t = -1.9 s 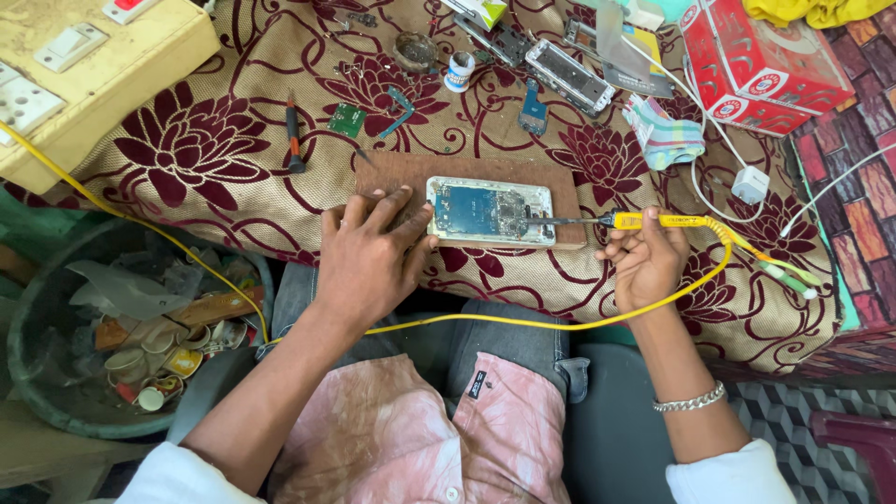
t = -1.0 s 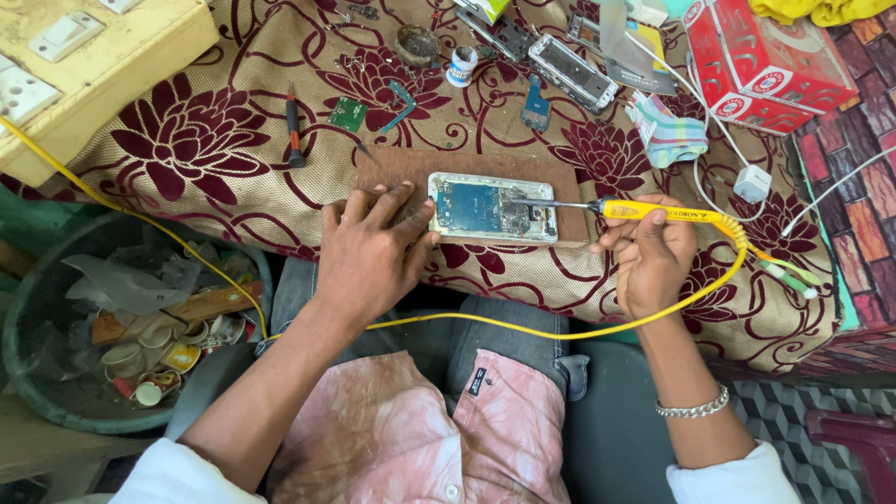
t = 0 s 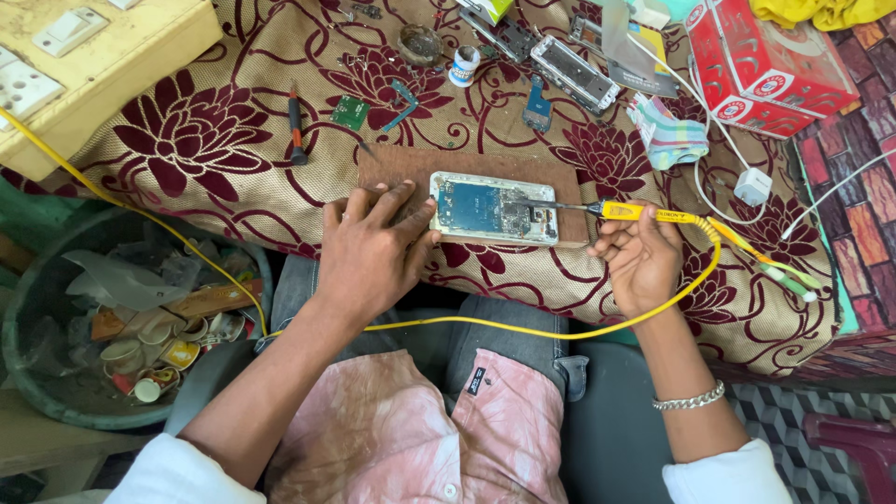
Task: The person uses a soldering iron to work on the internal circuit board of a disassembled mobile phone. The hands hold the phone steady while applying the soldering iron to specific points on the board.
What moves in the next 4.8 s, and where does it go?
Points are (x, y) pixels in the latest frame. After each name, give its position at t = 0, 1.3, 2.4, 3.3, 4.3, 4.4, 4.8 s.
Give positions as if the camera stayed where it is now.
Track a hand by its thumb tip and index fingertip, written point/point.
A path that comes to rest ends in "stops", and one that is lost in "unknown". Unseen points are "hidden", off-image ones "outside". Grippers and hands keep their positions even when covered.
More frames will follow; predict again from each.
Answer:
yellow soldering iron: (620, 211) (615, 211) (613, 213) (608, 217) (615, 219) (609, 223) (575, 244)
right hand: (654, 207)/(627, 207) (646, 209)/(621, 209) (644, 210)/(615, 212) (642, 211)/(608, 214) (653, 223)/(638, 209) (643, 234)/(636, 215) (591, 253)/(606, 237)

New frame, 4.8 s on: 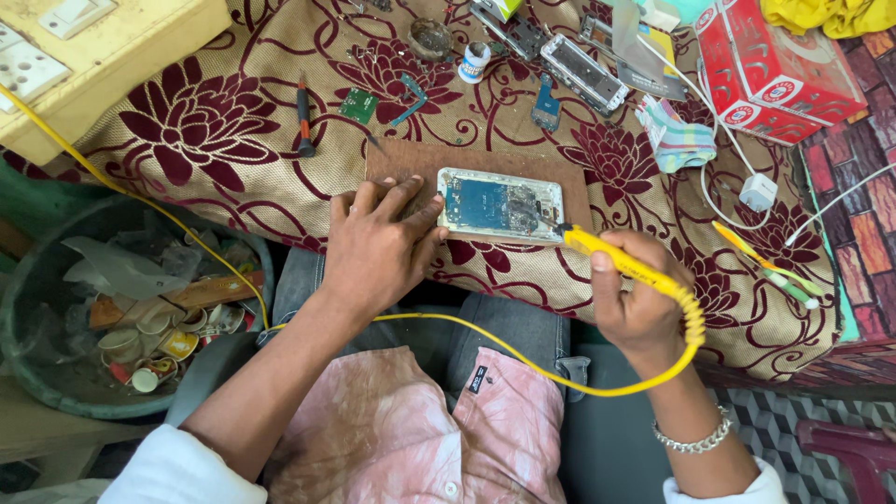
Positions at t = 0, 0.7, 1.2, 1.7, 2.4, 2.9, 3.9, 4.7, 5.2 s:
yellow soldering iron: (582, 242) (649, 208) (651, 211) (641, 299) (683, 382) (642, 395) (639, 378) (646, 310) (633, 294)
opened white phone with blue circuit board: (500, 207) (516, 199) (620, 324) stops
left hand: (440, 233)/(437, 200) (444, 235)/(438, 202) (379, 215)/(356, 185) (390, 305)/(369, 275) (357, 386)/(340, 360) (359, 390)/(338, 365) (358, 399)/(324, 374) (387, 348)/(359, 304) (430, 318)/(416, 258)
right hand: (598, 251)/(613, 236) (695, 211)/(660, 212) (706, 212)/(664, 212) (701, 315)/(663, 298) (742, 418)/(707, 381) (734, 412)/(678, 396) (741, 387)/(677, 381) (759, 334)/(680, 313) (733, 312)/(664, 300)

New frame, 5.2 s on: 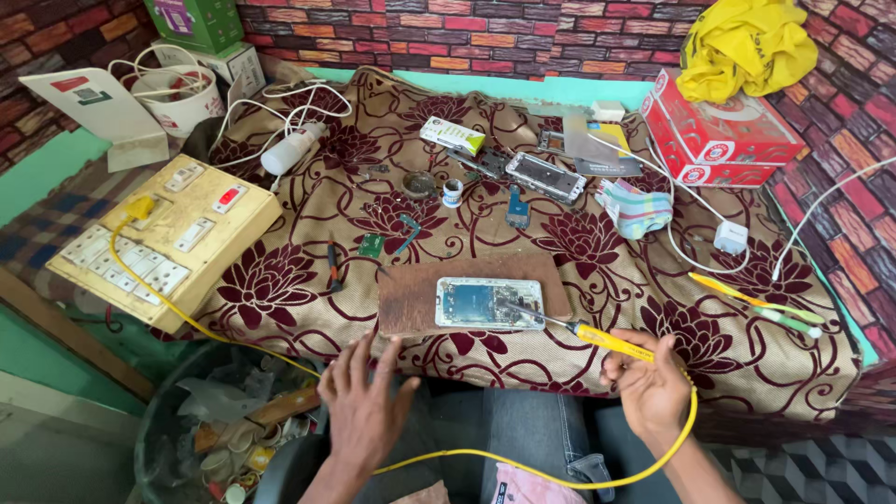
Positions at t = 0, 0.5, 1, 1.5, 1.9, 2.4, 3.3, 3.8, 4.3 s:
yellow soldering iron: (592, 336) (552, 338) (553, 338) (546, 343) (547, 341) (541, 338) (525, 345) (532, 354) (535, 350)
opened white phone with blue circuit board: (489, 304) (473, 307) (474, 301) (473, 299) (477, 295) (481, 292) (477, 292) (472, 300) (463, 298)
left hand: (416, 380)/(395, 334) (430, 361)/(425, 320) (427, 343)/(426, 315) (428, 337)/(420, 311) (430, 336)/(427, 309) (432, 338)/(429, 311) (418, 336)/(418, 308) stops
right hand: (677, 337)/(620, 337) (572, 358)/(572, 340) (576, 358)/(574, 341) (566, 361)/(567, 343) (566, 364)/(566, 343) (562, 363)/(563, 338) (544, 371)/(547, 347) (553, 376)/(550, 354) (559, 373)/(559, 351)

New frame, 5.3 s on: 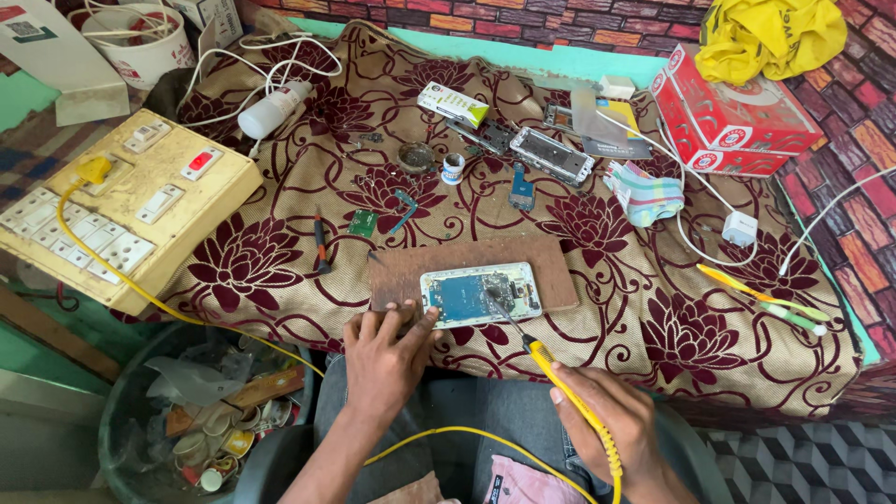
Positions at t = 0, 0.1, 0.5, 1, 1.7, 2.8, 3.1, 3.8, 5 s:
yellow soldering iron: (545, 361) (543, 361) (565, 358) (561, 364) (554, 365) (562, 365) (564, 365) (571, 355) (588, 342)
right hand: (560, 394)/(560, 366) (560, 392)/(560, 365) (595, 378)/(593, 356) (587, 386)/(587, 365) (578, 391)/(580, 369) (586, 388)/(587, 366) (589, 386)/(589, 366) (606, 374)/(596, 360) (625, 347)/(611, 350)

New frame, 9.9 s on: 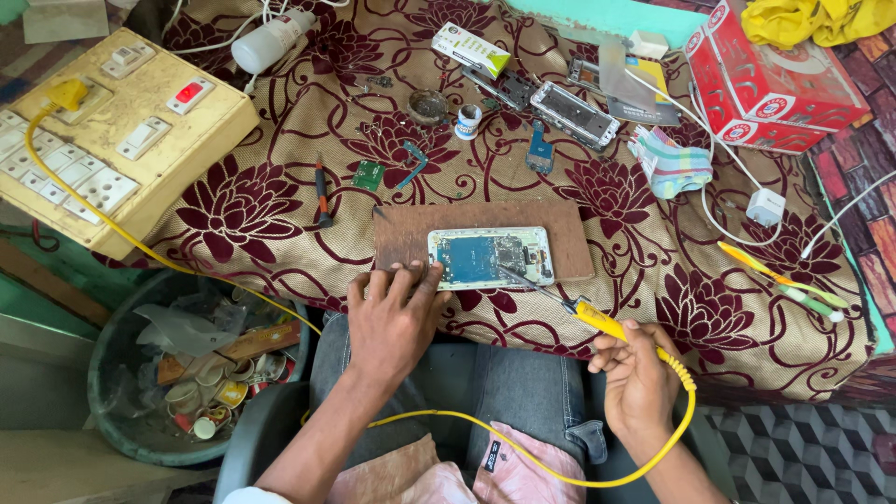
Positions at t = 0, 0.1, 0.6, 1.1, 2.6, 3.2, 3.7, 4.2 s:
yellow soldering iron: (591, 316) (592, 314) (597, 313) (593, 316) (585, 315) (609, 307) (606, 306) (614, 305)
right hand: (633, 325)/(627, 331) (636, 325)/(632, 328) (639, 325)/(637, 328) (636, 325)/(633, 333) (627, 326)/(623, 332) (653, 315)/(643, 323) (654, 314)/(640, 324) (657, 318)/(656, 326)

